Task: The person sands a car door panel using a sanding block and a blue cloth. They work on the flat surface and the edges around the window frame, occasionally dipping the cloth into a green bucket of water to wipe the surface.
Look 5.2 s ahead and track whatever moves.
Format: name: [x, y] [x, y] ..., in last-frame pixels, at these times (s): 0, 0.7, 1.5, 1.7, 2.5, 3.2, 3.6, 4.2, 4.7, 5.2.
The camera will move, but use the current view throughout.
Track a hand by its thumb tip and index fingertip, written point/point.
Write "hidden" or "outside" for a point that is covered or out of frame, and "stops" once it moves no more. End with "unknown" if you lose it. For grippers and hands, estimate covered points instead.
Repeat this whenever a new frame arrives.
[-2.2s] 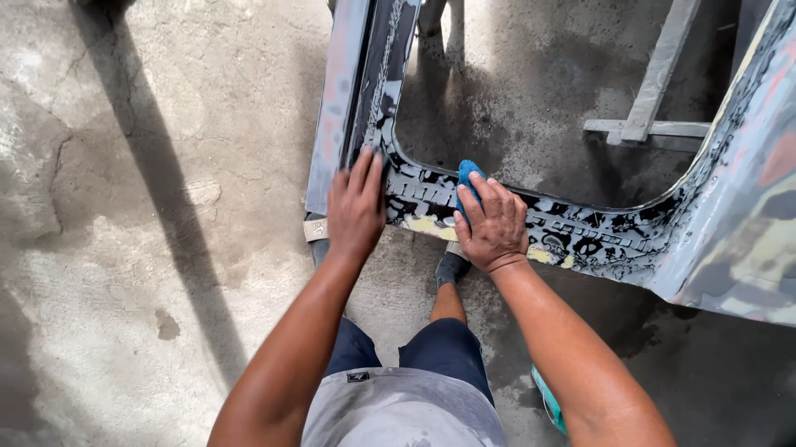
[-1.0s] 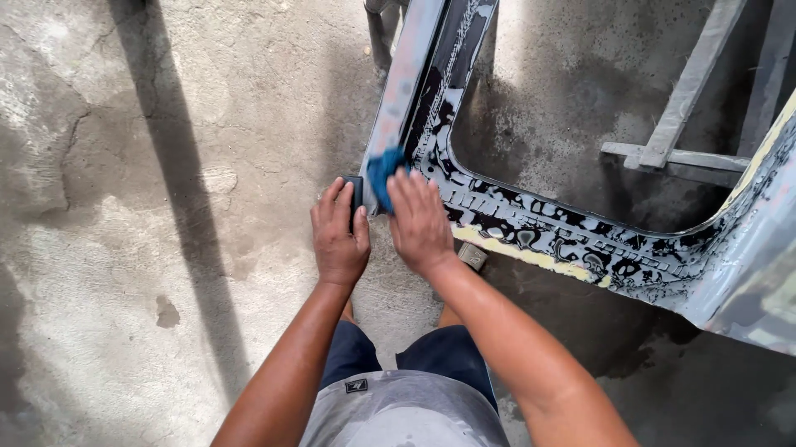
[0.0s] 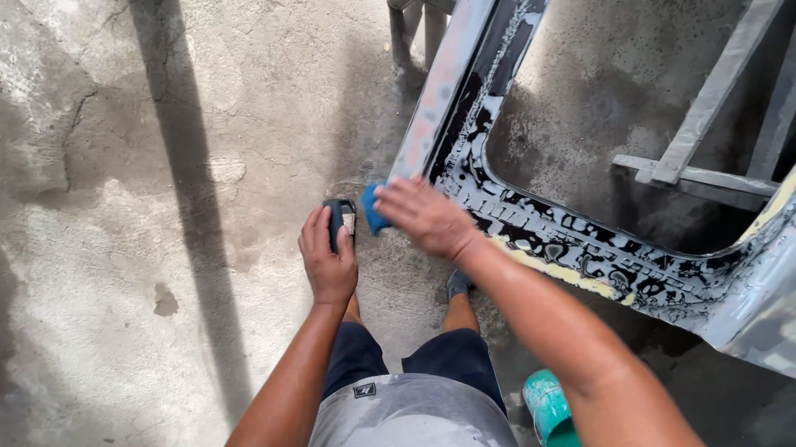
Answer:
dark sanding block: [337, 222] [345, 209] [428, 132] [417, 185] [448, 104] [421, 169] [447, 115] [432, 132] [443, 115] [426, 123]
blue cloth: [376, 207] [405, 161] [466, 150] [468, 145] [461, 155] [459, 147] stops
left hand: [344, 230]/[328, 208] [354, 219]/[341, 196] [417, 168]/[431, 136] [401, 212]/[417, 184] [433, 138]/[449, 106] [408, 189]/[424, 167] [432, 148]/[446, 114] [422, 167]/[434, 132] [430, 154]/[443, 121] [421, 158]/[425, 125]
right hand: [403, 217]/[379, 202] [433, 174]/[411, 146] [465, 185]/[471, 147] [462, 183]/[473, 144] [454, 189]/[465, 150] [453, 186]/[465, 147] [443, 190]/[457, 144] stops

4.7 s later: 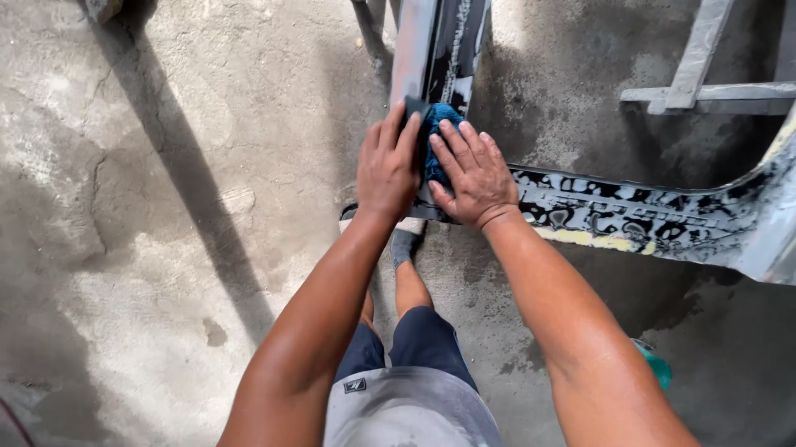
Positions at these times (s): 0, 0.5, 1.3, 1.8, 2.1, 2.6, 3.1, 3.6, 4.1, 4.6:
dark sanding block: [413, 112] [399, 124] [394, 195] [391, 195] [403, 128] [398, 130] [393, 108] [390, 106] [393, 112] [399, 131]
left hand: [410, 152]/[414, 117] [403, 158]/[398, 126] [396, 225]/[395, 196] [393, 224]/[391, 195] [406, 165]/[400, 139] [404, 159]/[398, 132] [401, 141]/[393, 112] [395, 147]/[389, 115] [395, 149]/[393, 117] [405, 163]/[400, 132]

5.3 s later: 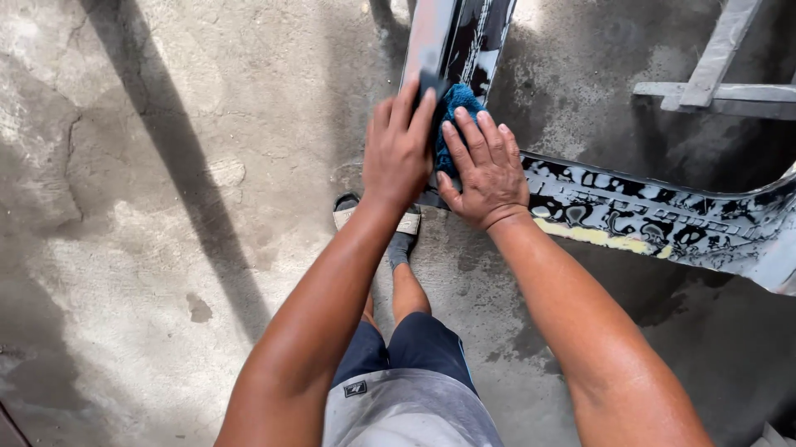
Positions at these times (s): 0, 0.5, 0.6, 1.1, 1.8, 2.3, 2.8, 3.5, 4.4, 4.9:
dark sanding block: [430, 88] [434, 67] [426, 104] [434, 89] [392, 165] [399, 146] [414, 118] [405, 179] [431, 76] [434, 70]
left hand: [423, 132]/[427, 92] [430, 117]/[432, 73] [420, 148]/[426, 106] [423, 136]/[427, 97] [386, 196]/[391, 168] [392, 184]/[399, 151] [408, 162]/[415, 121] [395, 209]/[404, 179] [417, 124]/[424, 80] [419, 123]/[427, 83]

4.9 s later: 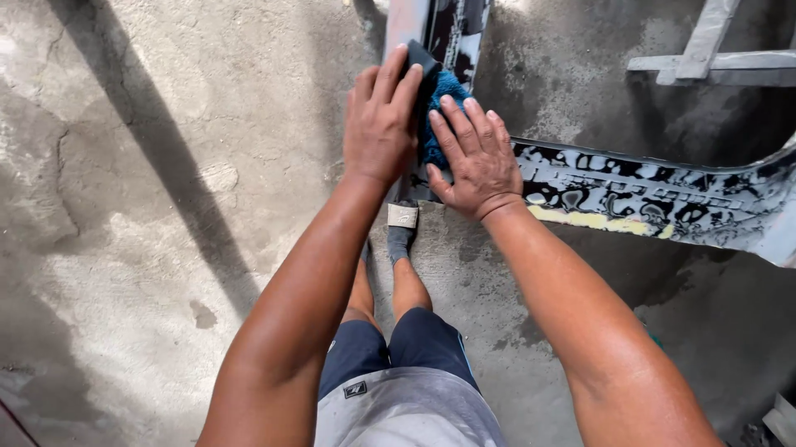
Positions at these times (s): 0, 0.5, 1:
dark sanding block: [419, 60] [418, 82] [404, 125]
left hand: [408, 116]/[413, 74] [409, 126]/[416, 85] [393, 164]/[399, 128]

